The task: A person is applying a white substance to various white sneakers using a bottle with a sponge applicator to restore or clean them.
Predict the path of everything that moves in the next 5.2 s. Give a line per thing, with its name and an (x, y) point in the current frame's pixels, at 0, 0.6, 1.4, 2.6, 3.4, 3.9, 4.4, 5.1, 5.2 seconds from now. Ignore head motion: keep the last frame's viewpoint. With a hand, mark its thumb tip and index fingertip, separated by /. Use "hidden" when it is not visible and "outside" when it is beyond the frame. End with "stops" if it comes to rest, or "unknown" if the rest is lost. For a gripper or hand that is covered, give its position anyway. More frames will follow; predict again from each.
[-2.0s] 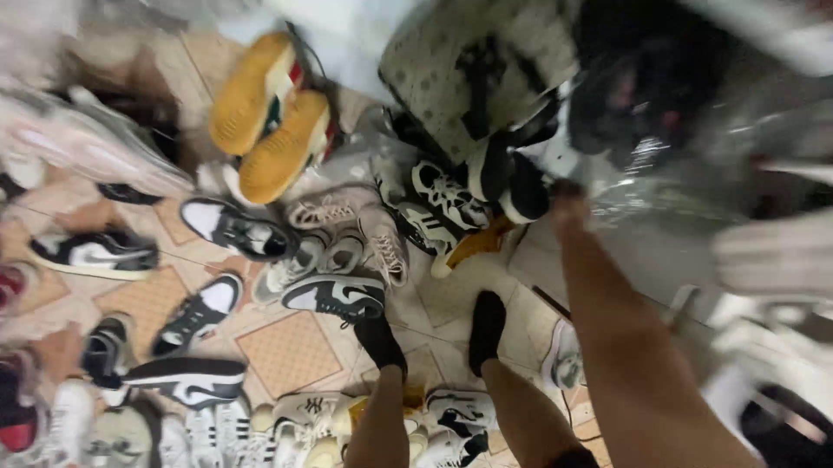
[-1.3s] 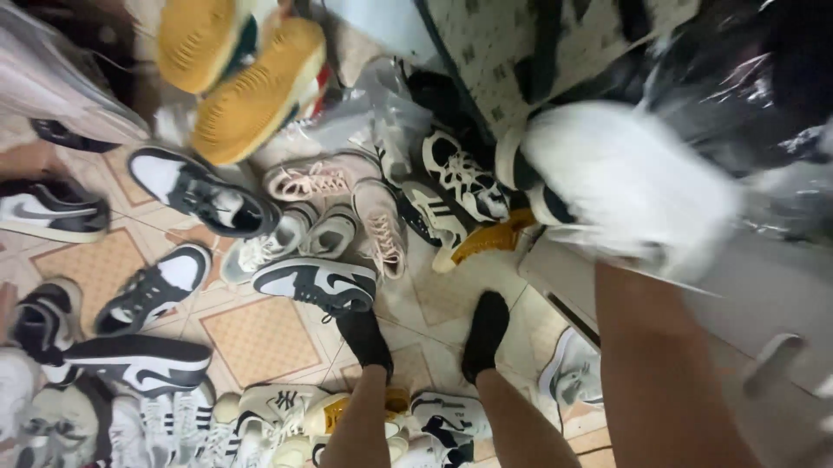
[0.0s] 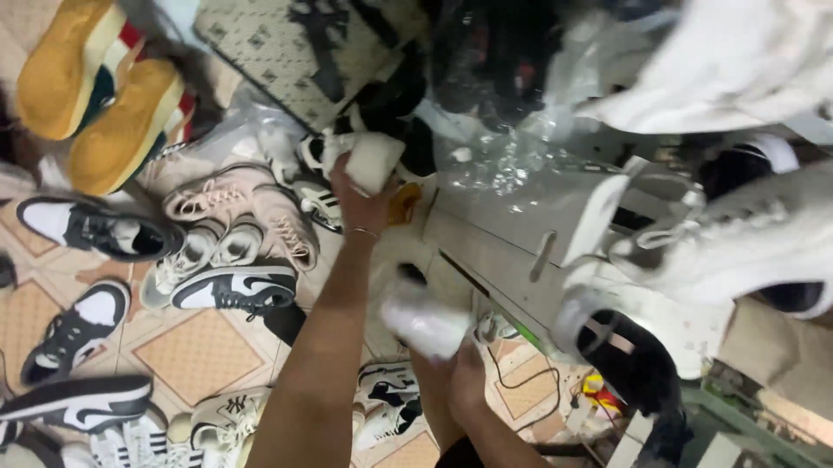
plastic bag of cotton wool: (424, 319) (446, 458) outside outside (543, 464) (548, 461) (562, 463) outside outside
off-white flat-soled sneaker: (368, 162) (831, 423) outside outside (774, 205) outside outside (773, 246) (773, 246)
left hand: (395, 180)/(348, 152) (534, 332)/(494, 240) (775, 270)/(720, 182) (730, 195)/(616, 105) (646, 219)/(594, 135) (707, 253)/(653, 142) (748, 298)/(626, 137) outside outside
right hand: (468, 341)/(449, 339) (528, 446)/(504, 442) outside/(573, 463) outside outside/(604, 459) outside/(601, 458) outside/(618, 463) outside outside

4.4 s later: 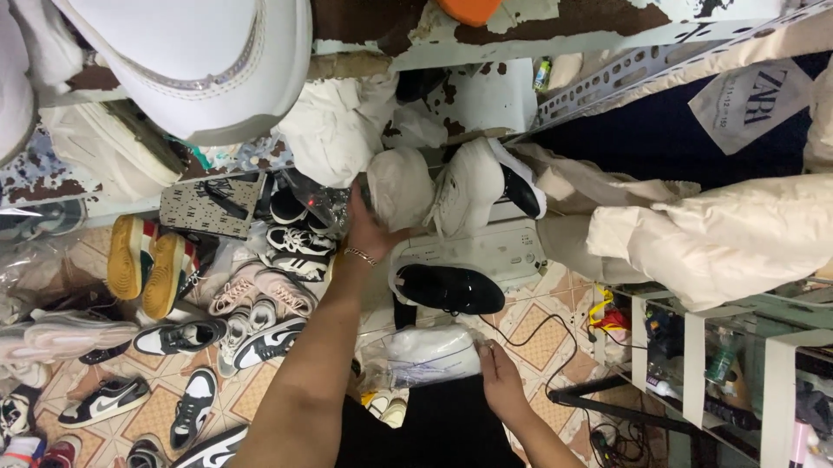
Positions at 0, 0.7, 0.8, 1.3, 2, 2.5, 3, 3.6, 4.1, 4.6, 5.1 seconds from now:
plastic bag of cotton wool: (424, 356) (320, 377) (268, 396) outside outside outside outside hidden hidden outside hidden
off-white flat-soled sneaker: (400, 189) (379, 220) stops
small white cotton wad: hidden hidden hidden hidden hidden hidden (415, 375) (375, 300) (403, 281) (404, 252) (380, 246)
left hand: (424, 230)/(355, 176) (372, 422)/(288, 362) (336, 415)/(319, 392) outside outside outside outside unknown
right hand: (484, 346)/(470, 346) (388, 376)/(378, 373) (348, 411)/(333, 394) outside outside outside/(291, 464) (432, 384)/(480, 390) (370, 309)/(380, 284) (397, 286)/(391, 256) (391, 253)/(387, 232) (384, 242)/(371, 221)

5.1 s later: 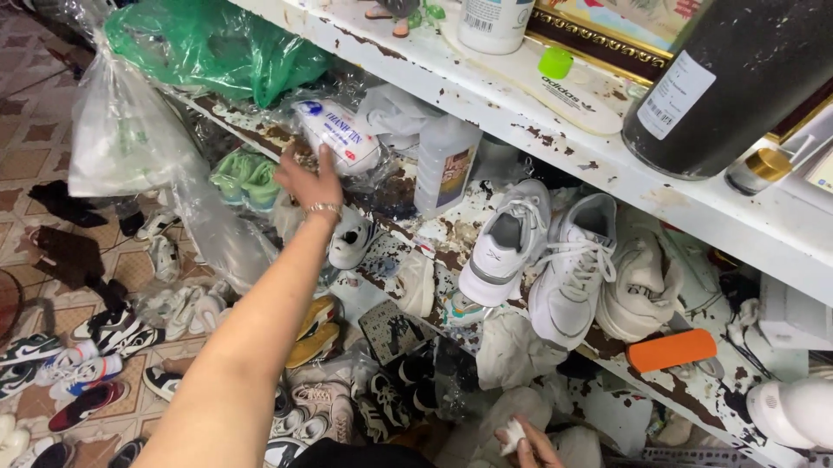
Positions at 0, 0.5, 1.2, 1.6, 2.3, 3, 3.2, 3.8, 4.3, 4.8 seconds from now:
small white cotton wad: (512, 436) (494, 416) (393, 384) (314, 416) (365, 427) outside outside outside (433, 462) outside
translucent plastic bottle: (445, 165) (458, 149) (298, 334) (155, 370) (246, 365) (456, 162) (457, 164) (457, 164) hidden hidden
white sneaker with silver heel stripe: (506, 243) (506, 243) (506, 243) (506, 243) (506, 243) (506, 243) (506, 243) (492, 241) (327, 457) outside
left hand: (330, 149)/(289, 147) (489, 162)/(439, 129) (340, 348)/(336, 348) (223, 411)/(240, 400) (300, 403)/(311, 404) (473, 168)/(438, 145) (485, 189)/(451, 161) (478, 266)/(487, 221) outside/(314, 415) outside
right hand: (520, 434)/(514, 418) (490, 416)/(497, 405) (385, 391)/(409, 367) (304, 429)/(327, 400) (354, 437)/(378, 407) outside outside outside/(514, 464) (430, 465)/(440, 449) outside

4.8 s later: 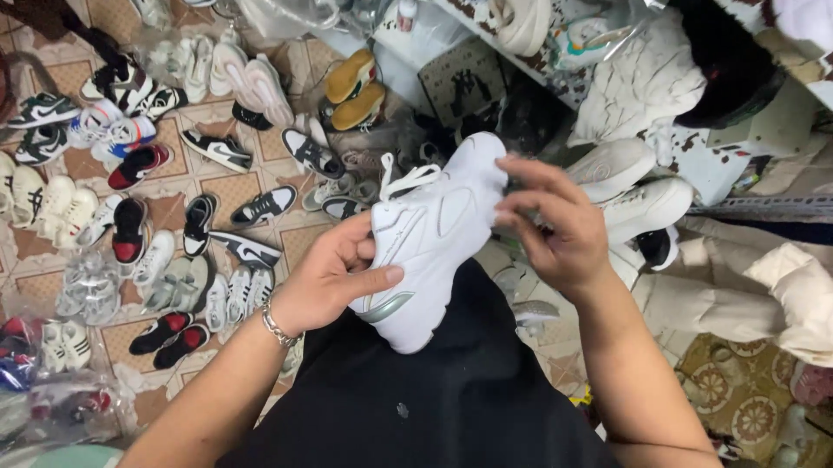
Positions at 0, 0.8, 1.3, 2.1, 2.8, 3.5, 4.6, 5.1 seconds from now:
small white cotton wad: (497, 218) (441, 239) (406, 253) (381, 253) (358, 254) (447, 233) hidden hidden
white sneaker with silver heel stripe: (429, 243) (401, 266) (373, 250) (391, 263) (407, 267) (405, 256) (395, 264) (389, 259)
left hand: (405, 272)/(411, 203) (365, 290)/(387, 231) (342, 280)/(360, 219) (377, 288)/(388, 250) (387, 302)/(383, 279) (377, 297)/(397, 249) (356, 258)/(396, 229) (377, 261)/(391, 226)
right hand: (492, 207)/(493, 207) (465, 234)/(468, 243) (405, 238)/(407, 244) (361, 238)/(368, 246) (367, 238)/(372, 247) (448, 228)/(456, 220) (389, 278)/(400, 274) (391, 299)/(393, 297)

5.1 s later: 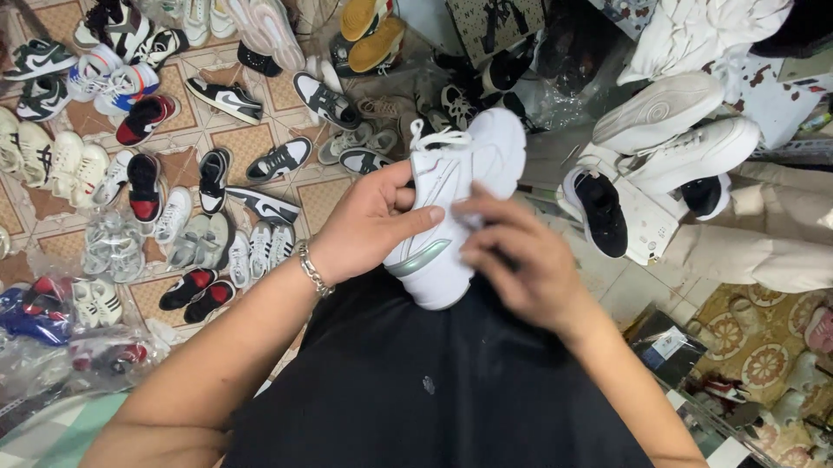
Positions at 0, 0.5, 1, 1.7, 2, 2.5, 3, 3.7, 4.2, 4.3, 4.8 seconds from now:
small white cotton wad: hidden hidden hidden hidden (488, 230) (459, 265) (481, 211) (460, 228) (492, 210) (504, 171) (475, 204)
white sneaker with silver heel stripe: (454, 211) (440, 211) (432, 222) (432, 219) (433, 220) (419, 236) (415, 228) (427, 201) (465, 187) (462, 190) (450, 193)
left hand: (442, 213)/(453, 174) (437, 201)/(429, 193) (429, 203)/(420, 193) (421, 195)/(409, 192) (409, 240)/(392, 221) (439, 200)/(417, 215) (445, 170)/(419, 198) (462, 126)/(441, 158) (467, 68)/(465, 104) (458, 73)/(449, 113) (444, 82)/(439, 115)
right hand: (464, 254)/(464, 252) (447, 255)/(451, 257) (443, 263)/(447, 266) (450, 264)/(453, 268) (488, 225)/(486, 233) (465, 251)/(469, 252) (483, 208)/(481, 214) (469, 209)/(476, 213) (495, 196)/(501, 192) (510, 169)/(510, 169) (476, 194)/(481, 193)

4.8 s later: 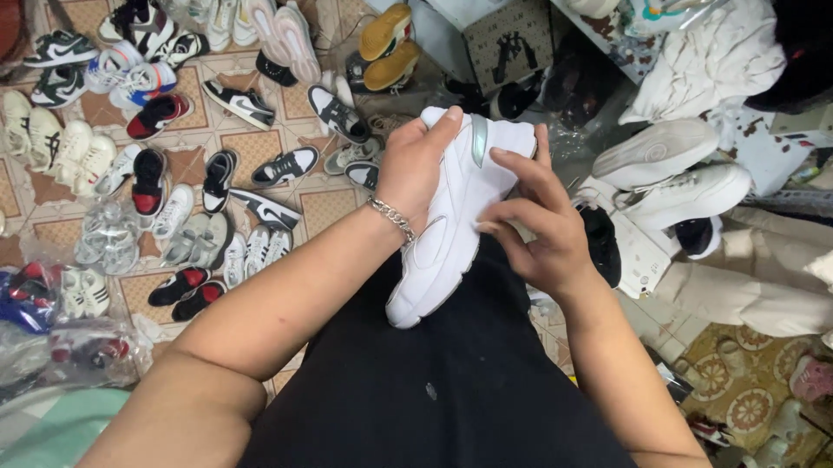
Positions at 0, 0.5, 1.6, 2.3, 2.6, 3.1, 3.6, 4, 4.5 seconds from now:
small white cotton wad: (479, 226) (470, 253) (495, 239) (504, 248) (551, 237) (693, 208) (689, 219) (734, 219) outside
white sneaker with silver heel stripe: (453, 214) (453, 212) (438, 231) (462, 229) (494, 214) (711, 103) outside outside outside
white sneaker with silver heel stripe: hidden hidden hidden hidden hidden outside outside outside (832, 158)
left hand: (458, 111)/(451, 140) (462, 176)/(437, 183) (422, 228)/(409, 222) (460, 209)/(435, 215) (489, 189)/(469, 186) (699, 66)/(678, 79) outside outside outside/(824, 121)
right hand: (481, 217)/(485, 216) (469, 252)/(471, 251) (498, 235)/(495, 243) (510, 234)/(515, 241) (561, 222)/(568, 225) (694, 211)/(693, 205) (694, 221)/(689, 217) (735, 225)/(727, 223) outside

